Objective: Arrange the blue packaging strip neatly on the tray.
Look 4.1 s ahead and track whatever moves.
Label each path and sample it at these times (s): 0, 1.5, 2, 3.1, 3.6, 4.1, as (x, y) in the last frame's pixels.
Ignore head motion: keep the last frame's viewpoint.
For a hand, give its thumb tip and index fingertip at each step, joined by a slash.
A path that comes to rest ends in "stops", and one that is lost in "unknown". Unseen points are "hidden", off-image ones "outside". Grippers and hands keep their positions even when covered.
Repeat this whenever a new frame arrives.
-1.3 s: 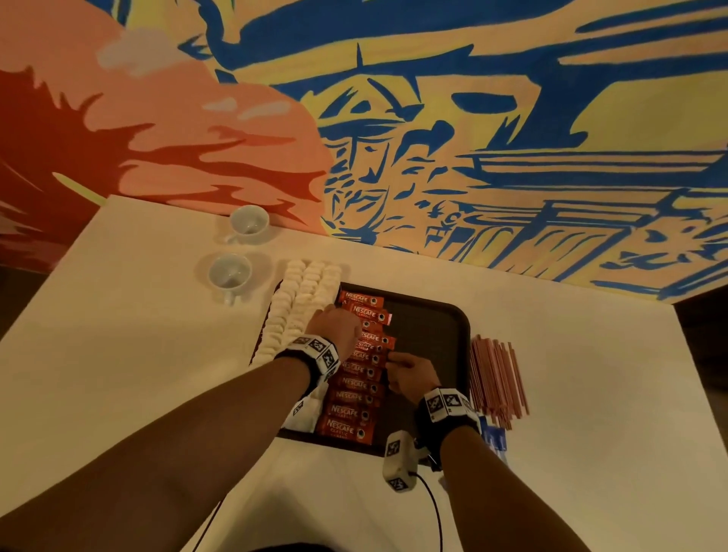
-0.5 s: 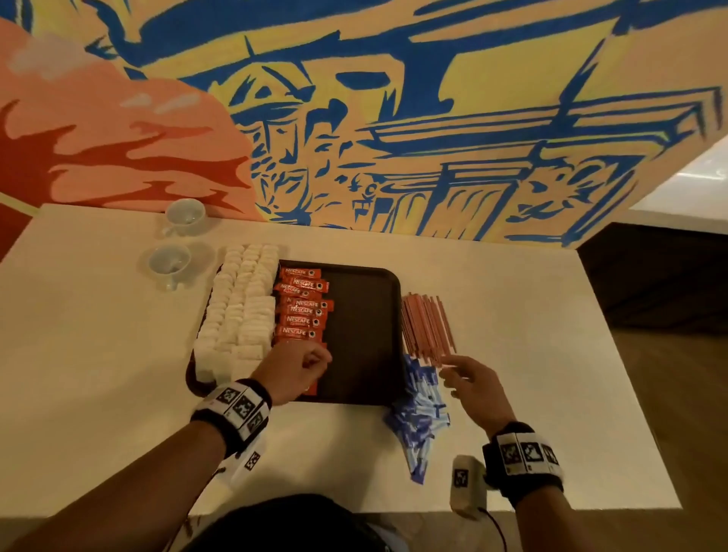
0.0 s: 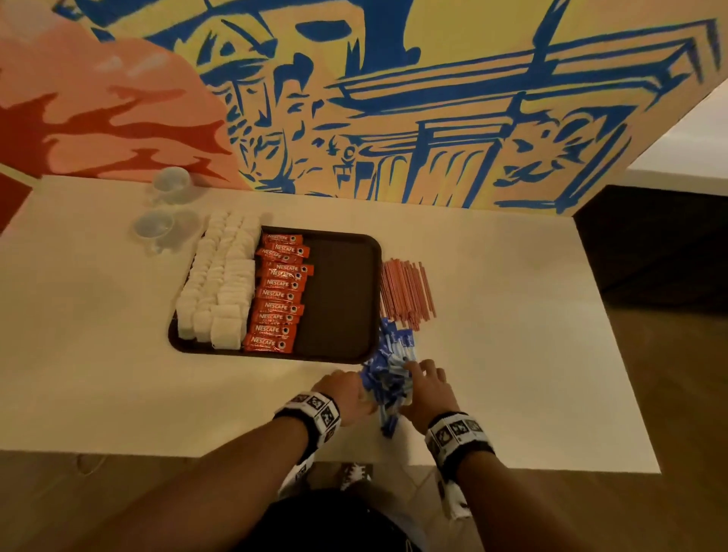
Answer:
bunch of blue stick packets: (389, 387) (396, 391) (409, 379) (314, 275) (272, 290) (268, 281)
blue and white stick packet: hidden hidden (364, 388) hidden (202, 307) (231, 283)
left hand: (379, 404)/(359, 406) (361, 393)/(364, 379) (365, 397)/(360, 391) (265, 275)/(284, 294) (217, 255)/(242, 256) (224, 251)/(253, 243)
right hand: (397, 402)/(405, 363) (386, 406)/(403, 390) (404, 392)/(411, 389) (312, 261)/(301, 285) (268, 291)/(256, 298) (247, 291)/(258, 304)

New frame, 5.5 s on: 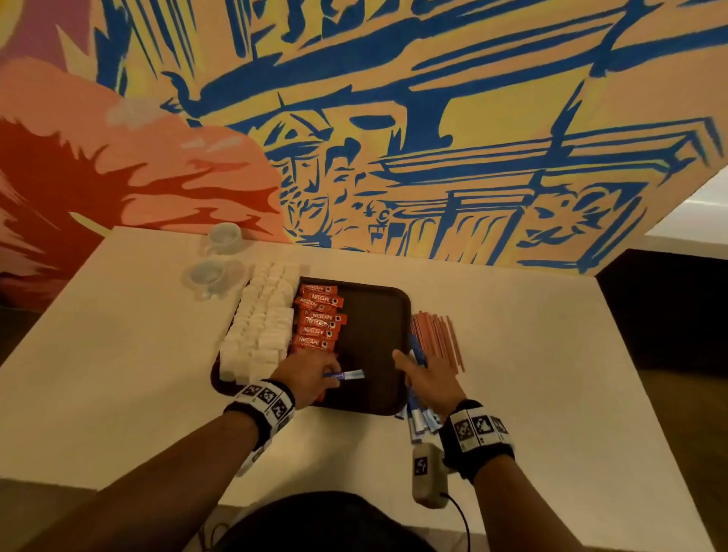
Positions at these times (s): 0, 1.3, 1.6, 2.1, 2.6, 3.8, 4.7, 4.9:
bunch of blue stick packets: (417, 353) (416, 355) (409, 371) (444, 376) (437, 370) (433, 363) (418, 362) (423, 369)
blue and white stick packet: (346, 374) (345, 403) stops
blue and white stick packet: hidden hidden (393, 371) (392, 360) (384, 382) (385, 366) (352, 388) (352, 390)
left hand: (338, 377)/(340, 368) (365, 348)/(372, 342) (383, 364)/(390, 362) (356, 369)/(359, 362) (358, 389)/(358, 383) (349, 345)/(356, 337) (346, 383)/(348, 377) (342, 384)/(347, 378)
right hand: (397, 351)/(399, 371) (401, 353)/(401, 375) (384, 375)/(385, 382) (426, 357)/(403, 373) (409, 377)/(409, 375) (407, 374)/(411, 382) (406, 363)/(411, 382) (412, 365)/(419, 389)

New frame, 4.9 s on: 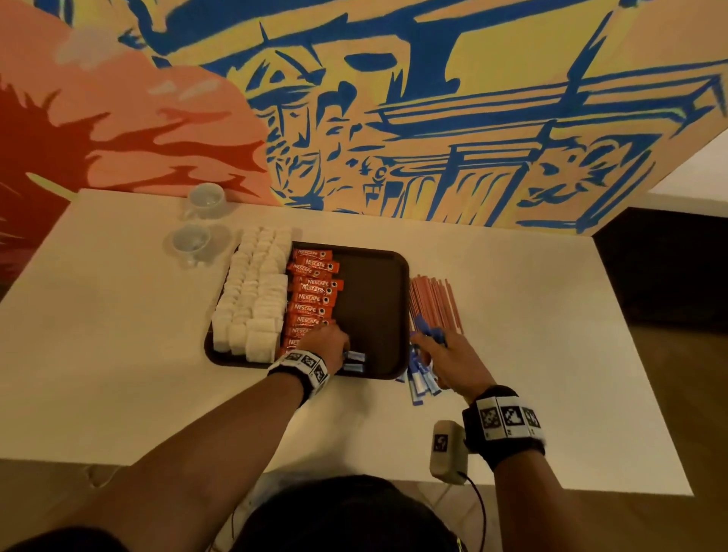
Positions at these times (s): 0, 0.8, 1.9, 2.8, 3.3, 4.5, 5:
bunch of blue stick packets: (429, 333) (427, 331) (422, 356) (424, 355) (416, 340) stops
blue and white stick packet: hidden hidden (369, 349) (364, 361) (358, 333) (354, 351) (352, 351)
left hand: (342, 350)/(346, 345) (347, 324)/(349, 317) (340, 346)/(346, 334) (343, 370)/(347, 347) (348, 336)/(351, 322) (346, 344)/(351, 339) (374, 310)/(381, 306)
right hand: (417, 330)/(425, 353) (423, 330)/(411, 336) (395, 352)/(386, 355) (389, 357)/(392, 369) (393, 334)/(401, 355) (396, 333)/(388, 340) (393, 332)/(388, 342)

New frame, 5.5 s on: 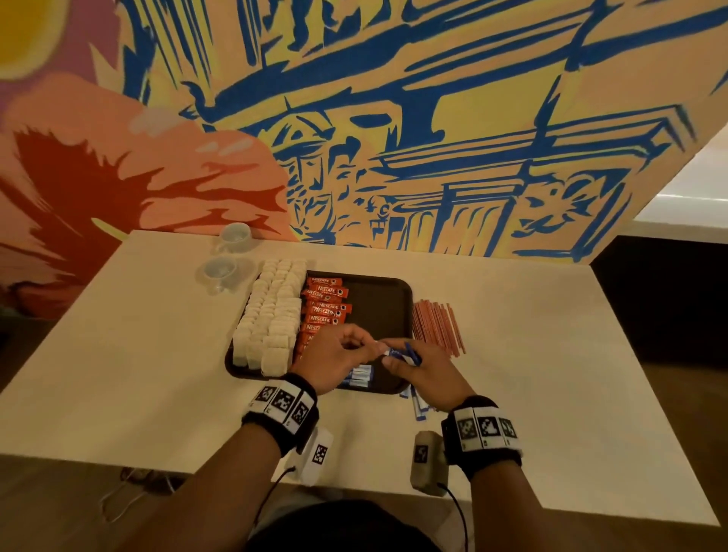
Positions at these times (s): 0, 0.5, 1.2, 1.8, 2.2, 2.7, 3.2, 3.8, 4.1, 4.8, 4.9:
bunch of blue stick packets: (409, 355) (423, 357) (414, 329) (412, 322) (417, 339) (418, 337) (410, 344) (400, 315) (396, 324) (365, 308) (360, 310)
blue and white stick packet: (390, 352) (378, 355) (386, 327) (373, 329) (359, 343) (361, 359) stops
blue and white stick packet: hidden hidden hidden hidden hidden hidden hidden (364, 317) (350, 326) (311, 317) (305, 317)
left hand: (382, 345)/(377, 347) (371, 350)/(373, 341) (373, 344)/(385, 337) (368, 329)/(371, 318) (352, 341)/(353, 336) (351, 354)/(353, 350) (358, 341)/(363, 340) (357, 316)/(361, 308) (330, 326)/(333, 321) (289, 318)/(294, 298) (299, 325)/(306, 301)
right hand: (386, 356)/(377, 342) (391, 365)/(389, 365) (385, 329)/(389, 339) (387, 315)/(385, 330) (408, 338)/(398, 342) (407, 329)/(398, 341) (411, 328)/(390, 345) (371, 316)/(367, 317) (368, 325)/(364, 323) (336, 304)/(343, 323) (331, 306)/(334, 321)

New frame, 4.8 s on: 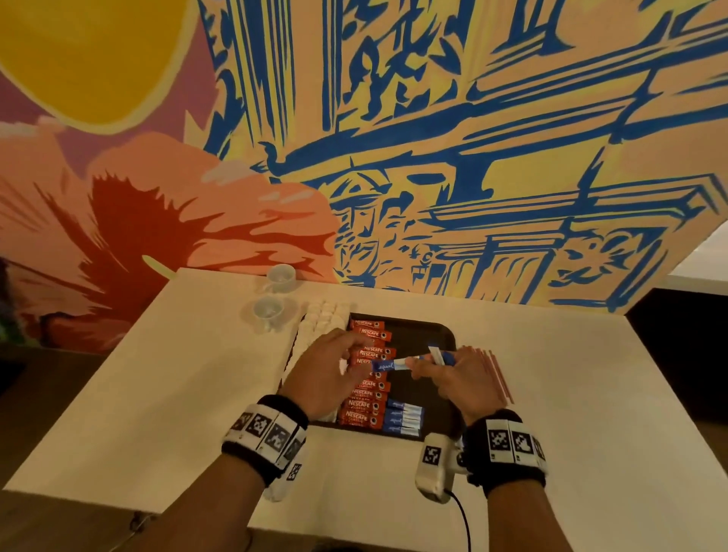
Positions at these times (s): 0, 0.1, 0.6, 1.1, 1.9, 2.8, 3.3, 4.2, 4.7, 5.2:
bunch of blue stick packets: (441, 357) (435, 359) (454, 382) (481, 364) (477, 354) (414, 363) (419, 375) (429, 366) (464, 360) hidden
blue and white stick packet: (391, 364) (385, 365) (402, 365) (402, 387) (411, 403) stops
blue and white stick packet: hidden hidden hidden hidden hidden (394, 354) (378, 372) (403, 366) (416, 364) (422, 350)
left hand: (369, 365)/(374, 345) (378, 372)/(384, 348) (394, 364)/(396, 354) (399, 380)/(399, 378) (404, 391)/(407, 385) (387, 349)/(391, 340) (363, 373)/(369, 366) (390, 358)/(398, 347) (403, 358)/(411, 351) (411, 352)/(411, 349)
right hand: (413, 352)/(417, 371) (407, 354)/(408, 369) (445, 353)/(427, 366) (474, 359)/(458, 364) (469, 349)/(455, 356) (406, 365)/(396, 374) (397, 370)/(387, 375) (394, 374)/(401, 386) (430, 357)/(431, 369) (457, 355)/(444, 369)

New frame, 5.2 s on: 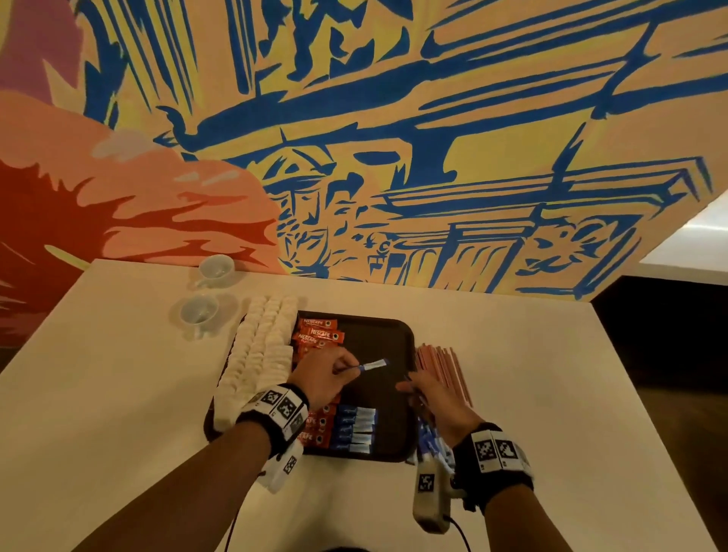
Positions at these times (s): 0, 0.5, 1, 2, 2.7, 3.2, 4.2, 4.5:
blue and white stick packet: (370, 365) (366, 399) (365, 401) hidden (365, 402) stops
blue and white stick packet: hidden (407, 399) (400, 395) (382, 401) (365, 392) (376, 395) (362, 394) (362, 394)
bunch of blue stick packets: (432, 442) (432, 442) (432, 442) (432, 442) (432, 434) (435, 432) (488, 417) (467, 408)
blue and white stick packet: hidden hidden hidden hidden hidden hidden (454, 423) (394, 431)
left hand: (357, 369)/(358, 365) (355, 393)/(356, 389) (352, 396)/(358, 396) (380, 399)/(382, 391) (361, 388)/(361, 384) (380, 390)/(385, 375) (446, 441)/(448, 432) (388, 441)/(390, 432)
right hand: (408, 372)/(394, 386) (412, 406)/(405, 395) (408, 402)/(404, 396) (436, 418)/(440, 409) (413, 458)/(458, 429) (433, 450)/(448, 445) (480, 433)/(473, 425) (457, 416)/(455, 415)

